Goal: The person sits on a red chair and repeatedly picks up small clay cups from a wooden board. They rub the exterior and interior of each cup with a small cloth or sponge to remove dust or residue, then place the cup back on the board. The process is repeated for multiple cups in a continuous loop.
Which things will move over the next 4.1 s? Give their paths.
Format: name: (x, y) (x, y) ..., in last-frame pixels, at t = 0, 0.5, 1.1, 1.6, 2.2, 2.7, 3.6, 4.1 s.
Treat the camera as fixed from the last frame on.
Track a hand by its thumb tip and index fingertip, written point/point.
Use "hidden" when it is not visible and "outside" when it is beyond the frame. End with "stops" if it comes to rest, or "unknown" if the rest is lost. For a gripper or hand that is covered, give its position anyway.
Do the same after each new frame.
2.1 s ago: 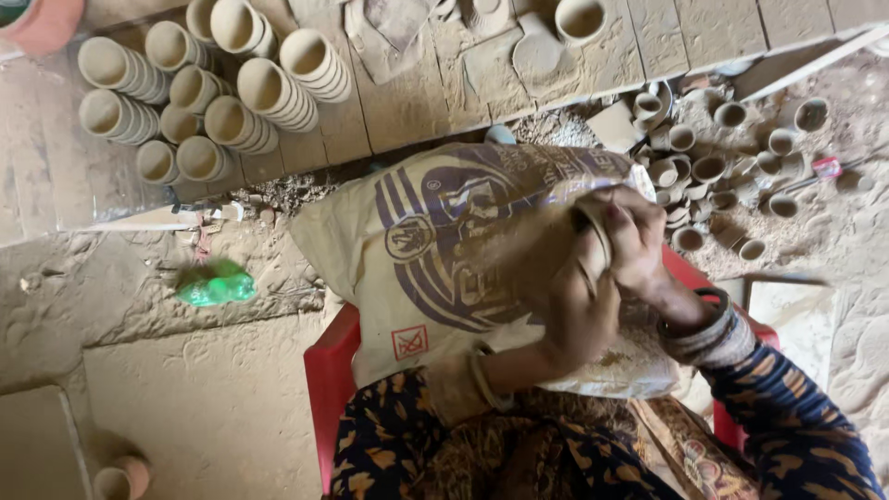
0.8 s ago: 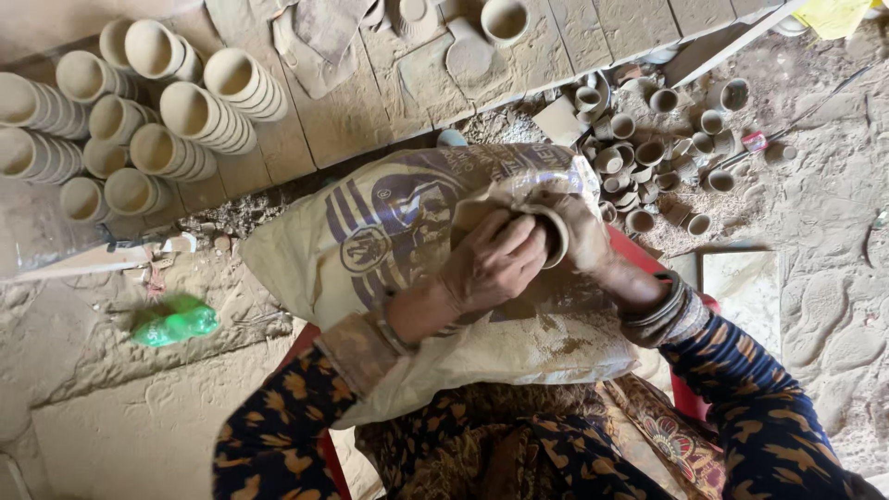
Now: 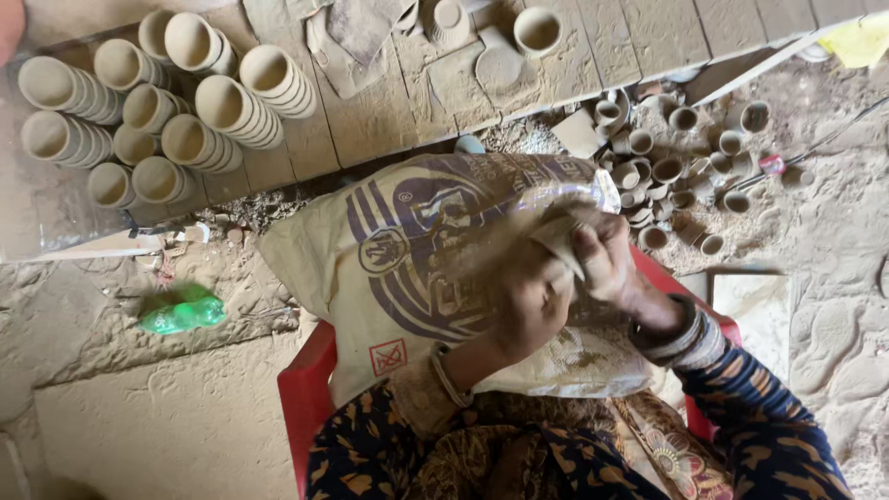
small clay cup: (564, 242) (559, 262) (543, 244) (542, 252) (563, 274) (578, 240) (560, 243) (564, 246)
dusty beige scrubbing pad: (556, 267) hidden hidden hidden (538, 289) (461, 252) (492, 237) hidden
left hand: (558, 259)/(558, 249) (565, 264)/(561, 263) (545, 261)/(539, 257) (546, 262)/(547, 253) (548, 278)/(547, 265) (463, 245)/(469, 231) (565, 271)/(562, 253) (561, 256)/(568, 253)
right hand: (562, 235)/(558, 214) (551, 233)/(537, 227) (545, 221)/(530, 208) (549, 224)/(533, 217) (561, 264)/(539, 234) (593, 196)/(547, 220) (553, 247)/(553, 219) (553, 244)/(555, 213)

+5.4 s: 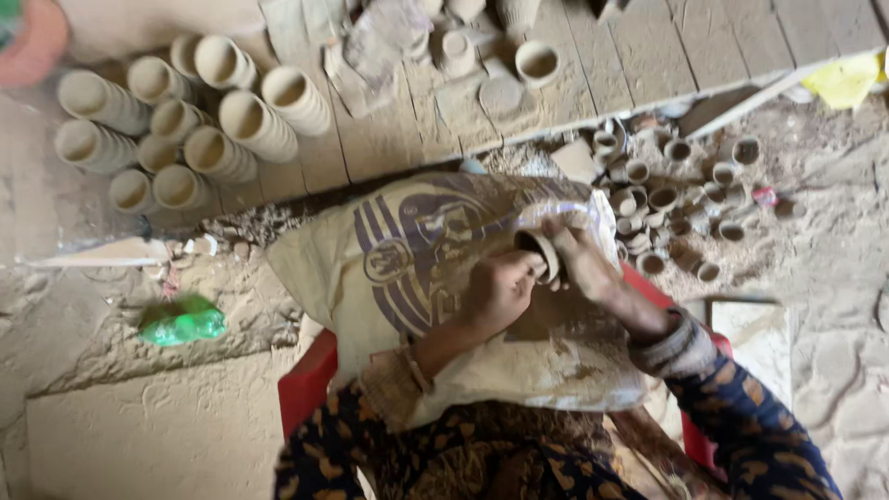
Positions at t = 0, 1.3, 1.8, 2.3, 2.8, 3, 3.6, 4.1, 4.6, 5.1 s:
small clay cup: (542, 256) (555, 282) (569, 262) (558, 260) (557, 259) (585, 235) (509, 242) (553, 214) (557, 232) (556, 245)
dusty beige scrubbing pad: hidden hidden (553, 293) (552, 288) (534, 274) (527, 268) (476, 235) (465, 244) (459, 236) (486, 243)
left hand: (551, 263)/(550, 261) (556, 292)/(554, 288) (568, 299)/(567, 296) (564, 286)/(565, 276) (554, 274)/(557, 266) (516, 258)/(525, 254) (445, 236)/(458, 209) (440, 246)/(452, 222) (446, 251)/(467, 229) (485, 267)/(488, 237)
right hand: (550, 231)/(537, 227) (548, 257)/(536, 246) (567, 276)/(559, 245) (554, 260)/(548, 237) (559, 245)/(554, 231) (603, 214)/(569, 213) (527, 259)/(519, 241) (569, 244)/(568, 189) (549, 269)/(557, 200) (531, 279)/(551, 213)

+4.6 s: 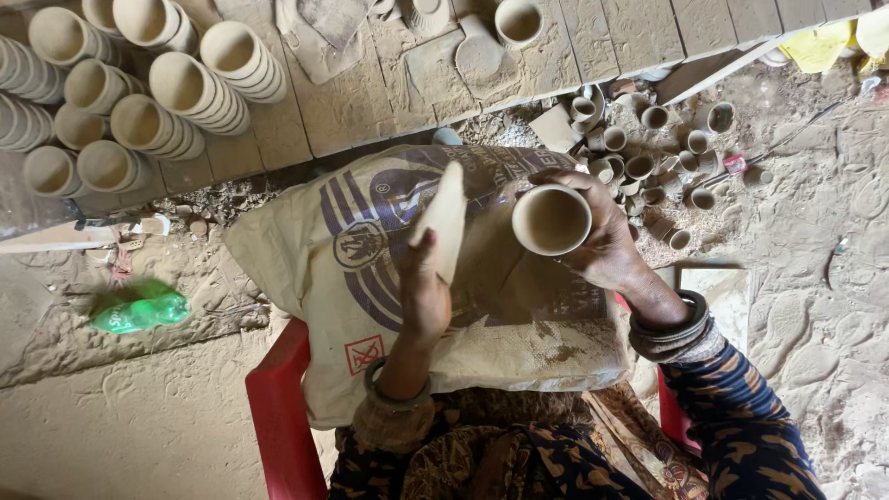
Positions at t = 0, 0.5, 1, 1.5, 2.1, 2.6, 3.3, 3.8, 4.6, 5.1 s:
small clay cup: (551, 219) (548, 232) (549, 248) (537, 251) (537, 243) (531, 253) (521, 268) (542, 238) (586, 248) (565, 242)
dusty beige scrubbing pad: (443, 222) (472, 229) (509, 225) (515, 216) (522, 229) (484, 246) (484, 217) (416, 247) (537, 271) (548, 268)
left hand: (430, 240)/(451, 214) (472, 256)/(474, 222) (539, 263)/(531, 215) (535, 248)/(532, 212) (530, 242)/(532, 205) (487, 269)/(479, 218) (474, 240)/(477, 208) (402, 256)/(411, 243) (588, 303)/(596, 270) (578, 276)/(588, 253)
right hand: (541, 258)/(553, 185) (520, 268)/(544, 197) (514, 277)/(525, 216) (519, 271)/(531, 215) (513, 270)/(518, 217) (513, 276)/(521, 219) (507, 295)/(505, 243) (563, 274)/(528, 210) (603, 200)/(548, 228) (557, 230)/(550, 219)

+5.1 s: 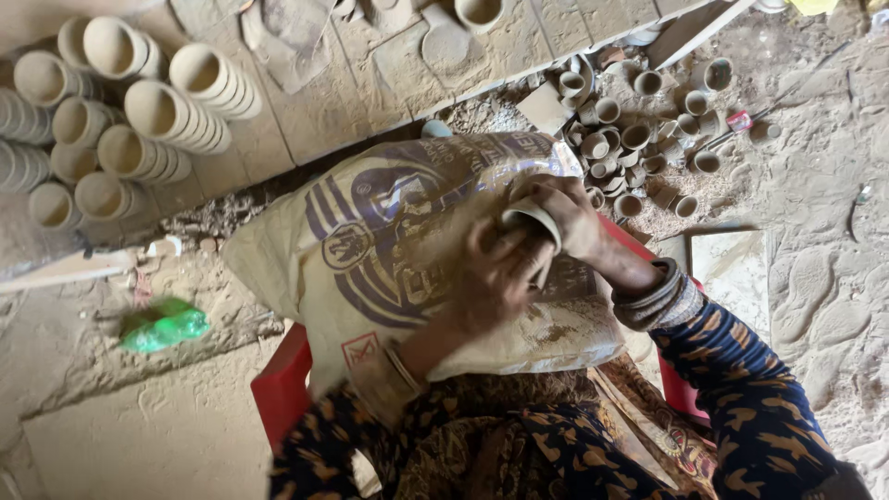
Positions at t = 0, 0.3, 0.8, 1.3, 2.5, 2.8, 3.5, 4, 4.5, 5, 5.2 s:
small clay cup: (535, 225) (528, 222) (522, 222) (565, 197) (530, 228) (532, 214) (525, 223) (539, 217) (527, 236) (553, 221) (534, 228)
dusty beige scrubbing pad: (520, 253) (520, 255) (484, 237) (440, 252) (459, 214) (519, 249) (482, 216) (527, 251) (496, 250) (530, 244) (520, 254)
left hand: (552, 257)/(557, 233) (535, 264)/(536, 247) (528, 248)/(526, 239) (441, 245)/(447, 217) (517, 245)/(529, 235) (524, 257)/(532, 246) (529, 261)/(533, 241) (535, 256)/(541, 242) (533, 264)/(534, 244) (549, 270)/(554, 260) (533, 249)/(536, 228)
right hand: (525, 214)/(519, 203) (524, 213)/(514, 202) (516, 202)/(509, 195) (571, 174)/(540, 162) (535, 190)/(509, 189) (543, 198)/(520, 195) (520, 208)/(510, 192) (544, 211)/(525, 193) (516, 222)/(507, 207) (560, 207)/(535, 196) (522, 204)/(512, 191)

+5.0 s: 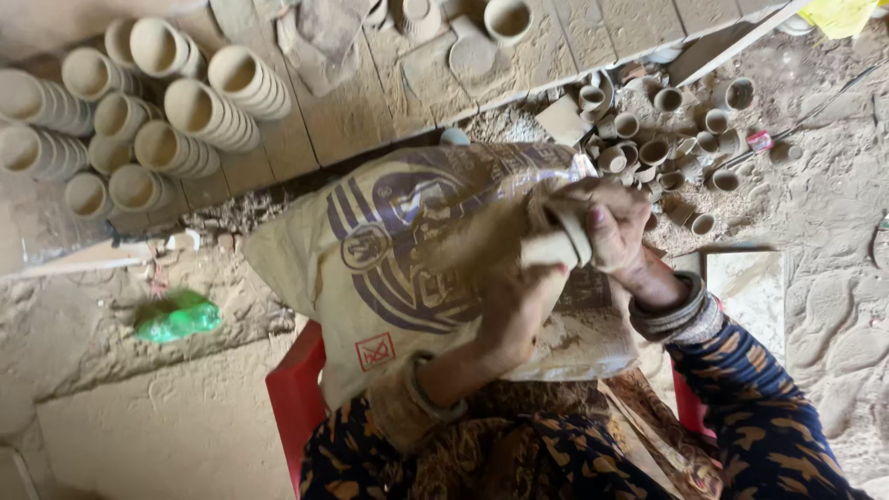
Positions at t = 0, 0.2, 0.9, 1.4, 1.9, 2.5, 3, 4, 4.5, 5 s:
small clay cup: (571, 229) (552, 236) (545, 231) (573, 185) (534, 203) (597, 205) (576, 223) (578, 230) (572, 238) (555, 238)
dusty beige scrubbing pad: (547, 251) (536, 258) (516, 246) (430, 224) (475, 231) (437, 231) (501, 253) (545, 233) (472, 195) (545, 270)
left hand: (565, 278)/(570, 268) (549, 253)/(553, 234) (550, 261)/(545, 241) (418, 224)/(430, 184) (448, 229)/(457, 199) (410, 243)/(420, 219) (518, 270)/(515, 247) (591, 261)/(591, 220) (479, 223)/(483, 179) (578, 307)/(584, 263)
right hand: (578, 216)/(553, 205) (541, 212)/(532, 200) (555, 217)/(541, 208) (575, 208)/(591, 165) (552, 240)/(541, 204) (628, 160)/(563, 191) (594, 187)/(546, 204) (554, 224)/(550, 196) (575, 220)/(536, 231) (556, 233)/(540, 218)

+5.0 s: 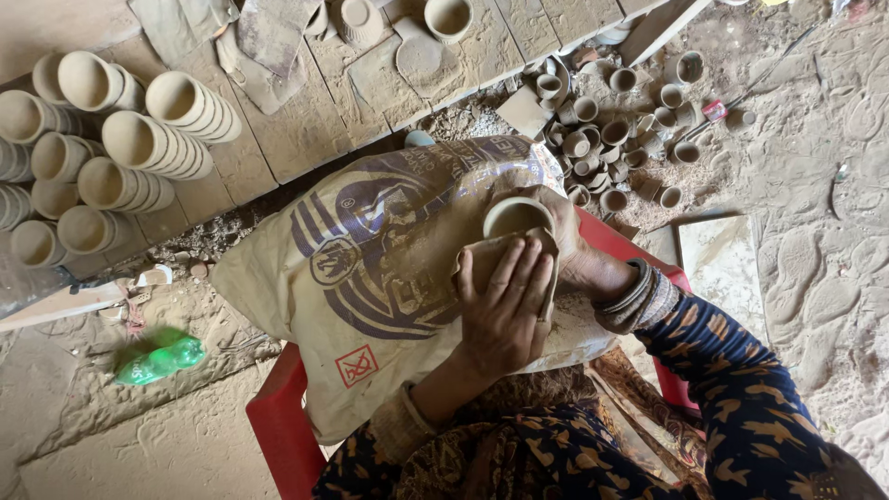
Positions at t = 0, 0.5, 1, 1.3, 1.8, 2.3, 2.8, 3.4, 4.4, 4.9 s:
small clay cup: (518, 225) (512, 227) (529, 227) (505, 226) (490, 246) (503, 252) hidden hidden (495, 197) (531, 216)
dusty beige scrubbing pad: (506, 261) (520, 249) (431, 243) (494, 255) (463, 235) (468, 247) (494, 263) hidden (422, 222) (435, 235)
left hand: (542, 294)/(543, 249) (550, 290)/(551, 242) (440, 274)/(434, 235) (532, 300)/(537, 255) (463, 239)/(471, 205) (478, 242)/(489, 213) (534, 283)/(526, 242) (513, 267)/(501, 224) (379, 242)/(394, 190) (453, 247)/(429, 220)
right hand: (518, 221)/(502, 206) (525, 231)/(514, 202) (543, 206)/(500, 218) (530, 222)/(490, 212) (490, 249)/(486, 234) (492, 242)/(484, 227) (489, 260)/(479, 232) (495, 264)/(478, 226) (501, 232)/(488, 192) (551, 170)/(511, 181)

